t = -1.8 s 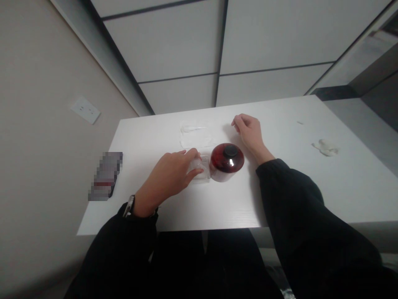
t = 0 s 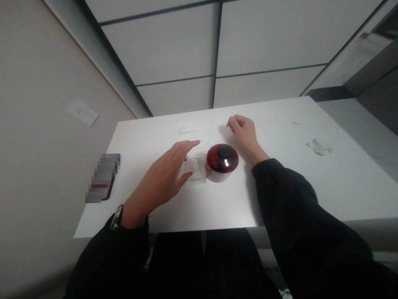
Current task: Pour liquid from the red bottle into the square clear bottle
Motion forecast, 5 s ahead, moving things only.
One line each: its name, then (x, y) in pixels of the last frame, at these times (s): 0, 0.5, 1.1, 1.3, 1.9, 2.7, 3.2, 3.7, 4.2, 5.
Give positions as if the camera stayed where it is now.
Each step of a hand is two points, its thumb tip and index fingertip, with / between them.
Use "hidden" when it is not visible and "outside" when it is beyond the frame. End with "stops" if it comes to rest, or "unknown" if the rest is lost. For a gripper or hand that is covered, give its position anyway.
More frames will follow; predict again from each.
clear pump dispenser with tube: (191, 166) (191, 166) (193, 166) (192, 166) (192, 164) (192, 166) (191, 165) (188, 158) (179, 154) (181, 156)
left hand: (188, 170)/(200, 144) (193, 172)/(200, 145) (190, 171)/(205, 147) (192, 171)/(203, 146) (194, 171)/(198, 141) (191, 171)/(204, 146) (191, 170)/(201, 146) (195, 166)/(196, 144) (186, 158)/(185, 141) (187, 161)/(189, 141)

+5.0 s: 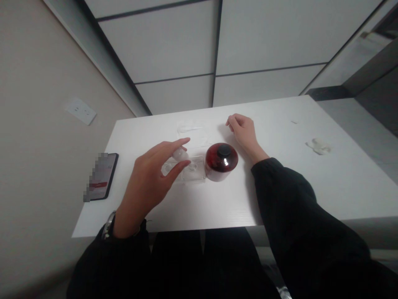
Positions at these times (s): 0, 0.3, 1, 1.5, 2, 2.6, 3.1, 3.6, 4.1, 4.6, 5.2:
clear pump dispenser with tube: (180, 155) (179, 155) (174, 152) (151, 132) (174, 131) (177, 134) (180, 135) (180, 135) (180, 135) (182, 136) (183, 137)
left hand: (186, 160)/(188, 140) (186, 159)/(186, 138) (182, 155)/(180, 136) (157, 131)/(154, 127) (176, 128)/(175, 124) (180, 134)/(178, 129) (182, 137)/(181, 131) (183, 137)/(181, 132) (183, 136)/(181, 132) (185, 139)/(184, 133) (185, 140)/(185, 134)

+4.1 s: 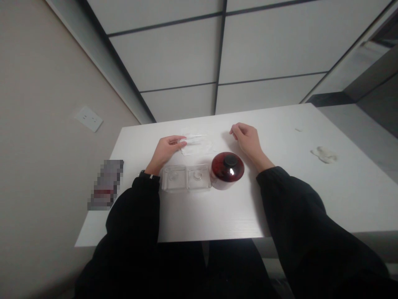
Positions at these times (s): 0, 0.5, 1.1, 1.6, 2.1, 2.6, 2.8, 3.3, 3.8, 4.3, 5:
left hand: (187, 143)/(186, 139) (189, 146)/(188, 140) (189, 147)/(189, 141) (188, 147)/(188, 141) (188, 147)/(188, 141) (183, 140)/(185, 136) (181, 137)/(183, 135) stops
right hand: (232, 127)/(232, 136) (232, 128)/(232, 136) (233, 127)/(232, 136) (232, 127)/(232, 136) (232, 127)/(232, 136) (231, 124)/(233, 135) (240, 117)/(238, 133) (256, 186)/(224, 146) (220, 180)/(229, 157) (217, 174)/(223, 160) (224, 170)/(219, 159)

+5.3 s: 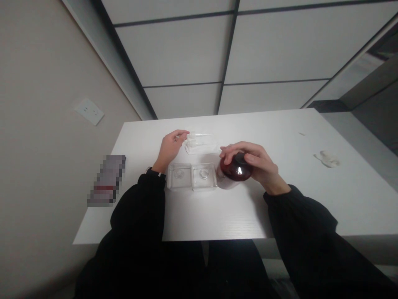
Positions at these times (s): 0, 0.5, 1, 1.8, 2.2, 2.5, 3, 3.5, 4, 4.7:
black bottle cap: (241, 159) (240, 160) (240, 159) (242, 159) (242, 158) (241, 161) (254, 151) (230, 151) (228, 155) (228, 155)
left hand: (186, 134)/(189, 135) (185, 135)/(189, 135) (186, 135)/(189, 135) (186, 135)/(189, 135) (187, 135)/(189, 135) (186, 135)/(189, 135) (186, 135)/(189, 135) (185, 135)/(189, 135) (185, 135)/(189, 135) (187, 191)/(177, 164)
right hand: (242, 158)/(227, 156) (240, 169)/(230, 155) (241, 167)/(230, 157) (249, 159)/(227, 159) (245, 160)/(230, 161) (245, 173)/(233, 157) (264, 148)/(239, 149) (227, 154)/(227, 151) (227, 157)/(226, 149) (258, 174)/(219, 154)

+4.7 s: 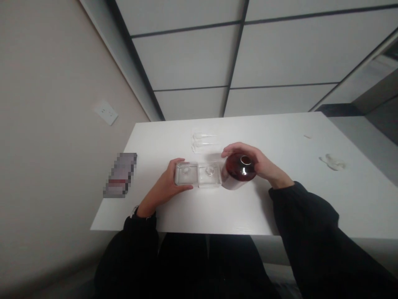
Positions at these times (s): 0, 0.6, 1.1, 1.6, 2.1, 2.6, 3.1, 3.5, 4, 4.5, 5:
round red bottle: (239, 169) (252, 195) (235, 207) (226, 204) (223, 211) (222, 210) (219, 208) stops
square clear bottle: (186, 174) (180, 198) (183, 213) (183, 214) (179, 213) (182, 209) (185, 207) (189, 207) (189, 207) (186, 206) (184, 207)
left hand: (193, 186)/(185, 161) (186, 212)/(174, 186) (194, 237)/(178, 188) (194, 242)/(176, 179) (190, 246)/(175, 188) (195, 239)/(180, 186) (195, 229)/(189, 176) (193, 228)/(194, 170) (194, 226)/(200, 170) (192, 231)/(186, 182) (189, 231)/(187, 185)
right hand: (261, 170)/(225, 152) (272, 214)/(228, 194) (252, 224)/(210, 204) (245, 215)/(207, 199) (257, 243)/(201, 205) (244, 238)/(199, 198) (240, 237)/(196, 199) stops

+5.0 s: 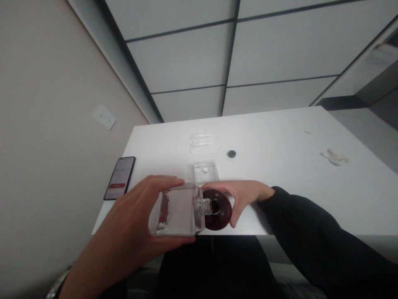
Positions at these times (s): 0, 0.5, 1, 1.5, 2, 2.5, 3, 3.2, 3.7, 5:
left hand: (187, 234)/(182, 188) (188, 230)/(187, 186) (190, 224)/(187, 187) (197, 232)/(187, 187) (195, 231)/(189, 186) (195, 227)/(188, 186) (196, 228)/(189, 185) (194, 232)/(188, 185) stops

